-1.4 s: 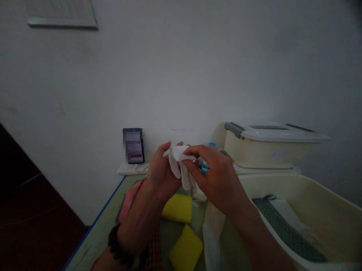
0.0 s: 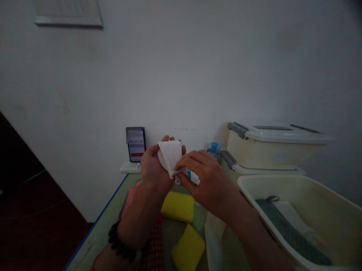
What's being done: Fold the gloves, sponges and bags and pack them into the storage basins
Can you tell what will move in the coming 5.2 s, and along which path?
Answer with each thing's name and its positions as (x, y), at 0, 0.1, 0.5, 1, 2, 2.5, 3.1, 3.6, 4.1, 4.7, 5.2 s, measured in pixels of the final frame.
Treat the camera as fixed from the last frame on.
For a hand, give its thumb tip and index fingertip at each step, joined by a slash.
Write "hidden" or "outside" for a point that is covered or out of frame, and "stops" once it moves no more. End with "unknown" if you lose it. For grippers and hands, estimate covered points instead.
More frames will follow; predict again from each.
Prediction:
white rubber glove: (170, 156) (170, 156) (171, 156) (175, 158) (191, 161) (188, 166) (188, 168) (189, 168) (188, 166) (190, 169) (186, 168)
left hand: (163, 145)/(166, 137) (163, 145)/(166, 138) (161, 144)/(167, 138) (163, 143)/(171, 142) (185, 148)/(182, 144) (185, 150)/(182, 148) (186, 150)/(183, 148) (186, 151)/(185, 149) (185, 149)/(181, 147) (183, 159)/(185, 148) (183, 158)/(180, 144)
right hand: (179, 174)/(175, 173) (179, 173)/(176, 173) (183, 174)/(177, 174) (185, 161)/(185, 161) (194, 157)/(206, 135) (201, 147)/(199, 138) (204, 145)/(203, 141) (200, 149)/(200, 143) (193, 158)/(192, 145) (193, 157)/(195, 145) (195, 152)/(195, 152)

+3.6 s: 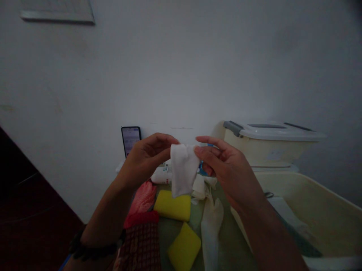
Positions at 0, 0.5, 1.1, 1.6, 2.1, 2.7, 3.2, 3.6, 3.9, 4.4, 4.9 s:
white rubber glove: (184, 167) (182, 164) (185, 168) (181, 166) (182, 171) (185, 161) (188, 156) (195, 158) (212, 165) (290, 172) (300, 186)
left hand: (180, 150)/(179, 147) (179, 148)/(176, 145) (178, 158)/(180, 147) (178, 156)/(174, 142) (185, 169)/(181, 143) (186, 175)/(191, 142) (188, 168)/(187, 144) (195, 173)/(190, 140) (211, 177)/(203, 161) (289, 186)/(282, 185) (294, 192)/(283, 178)
right hand: (194, 147)/(195, 141) (187, 157)/(187, 144) (188, 156)/(190, 144) (189, 151)/(190, 151) (188, 152)/(187, 153) (194, 148)/(196, 146) (199, 147)/(195, 146) (201, 149)/(199, 143) (218, 162)/(213, 159) (301, 166)/(290, 162) (305, 180)/(296, 179)

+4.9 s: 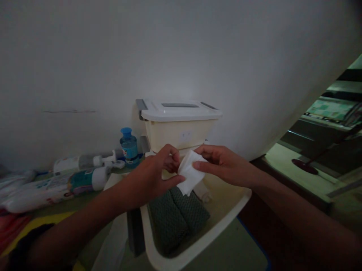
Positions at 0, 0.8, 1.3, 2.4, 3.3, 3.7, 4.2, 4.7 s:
white rubber glove: (191, 172) (192, 180) (208, 180) (213, 194) (211, 193) (204, 190) (192, 185) (193, 168)
left hand: (186, 179)/(180, 166) (184, 184)/(185, 176) (183, 198)/(179, 199) (184, 197)/(181, 200) (184, 198)/(181, 201) (185, 199)/(182, 200) (187, 180)/(182, 184) (188, 171)/(188, 170)
right hand: (194, 165)/(190, 164) (192, 172)/(189, 167) (212, 183)/(205, 180) (208, 188)/(208, 194) (213, 190)/(205, 194) unknown

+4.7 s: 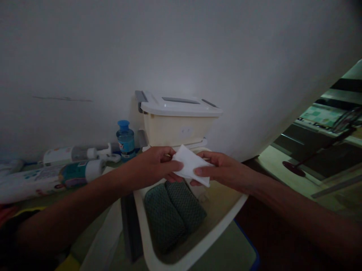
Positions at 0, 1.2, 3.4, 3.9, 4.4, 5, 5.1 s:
white rubber glove: (191, 165) (207, 187) (197, 191) (200, 193) (194, 186) stops
left hand: (186, 168)/(186, 167) (180, 194)/(183, 191) (170, 221)/(184, 222) unknown
right hand: (193, 176)/(188, 166) (208, 186)/(198, 185) (201, 193)/(195, 194) (212, 201)/(203, 196) (209, 204)/(207, 203) (198, 199)/(201, 202) (199, 196)/(203, 201)

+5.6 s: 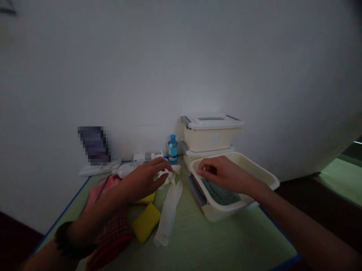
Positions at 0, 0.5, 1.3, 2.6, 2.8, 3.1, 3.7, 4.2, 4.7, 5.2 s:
yellow and green sponge: (146, 222) (146, 222) (149, 222) (121, 170) (131, 156) (118, 157) (125, 169) (129, 156) (123, 151) (121, 167)
left hand: (168, 175)/(172, 175) (134, 190)/(137, 192) (138, 194)/(143, 193) (118, 171)/(116, 167) (117, 177)/(112, 145) (112, 172)/(109, 144) (112, 173)/(108, 162) (113, 160)/(115, 144) (112, 162)/(116, 141) (117, 179)/(121, 157)
right hand: (199, 173)/(201, 178) (147, 197)/(147, 203) (150, 239)/(145, 211) (122, 150)/(120, 158) (136, 141)/(137, 145) (116, 161)/(119, 148) (124, 175)/(114, 166) (126, 157)/(132, 149) (131, 158)/(129, 152) (130, 158)/(125, 156)

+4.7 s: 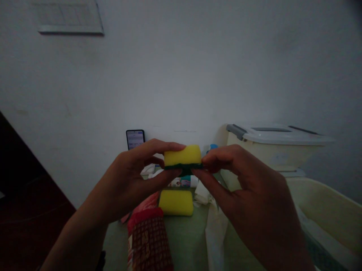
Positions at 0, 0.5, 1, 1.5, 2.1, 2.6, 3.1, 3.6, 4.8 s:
yellow and green sponge: (183, 160) (179, 179) (178, 180) (180, 165) (182, 167) (184, 165) (184, 167) (185, 171) (186, 172)
left hand: (174, 172)/(184, 148) (179, 195)/(185, 167) (174, 188)/(184, 170) (174, 172)/(185, 163) (173, 174)/(186, 165) (174, 178)/(177, 161) (176, 177)/(175, 175) (175, 180)/(175, 181) (180, 179)/(181, 178)
right hand: (199, 171)/(201, 164) (198, 172)/(195, 168) (195, 176)/(193, 175) (188, 177)/(187, 182) (191, 176)/(188, 192) (192, 180)/(191, 189) (186, 185)/(184, 195) (185, 187)/(183, 197) (187, 180)/(192, 193)

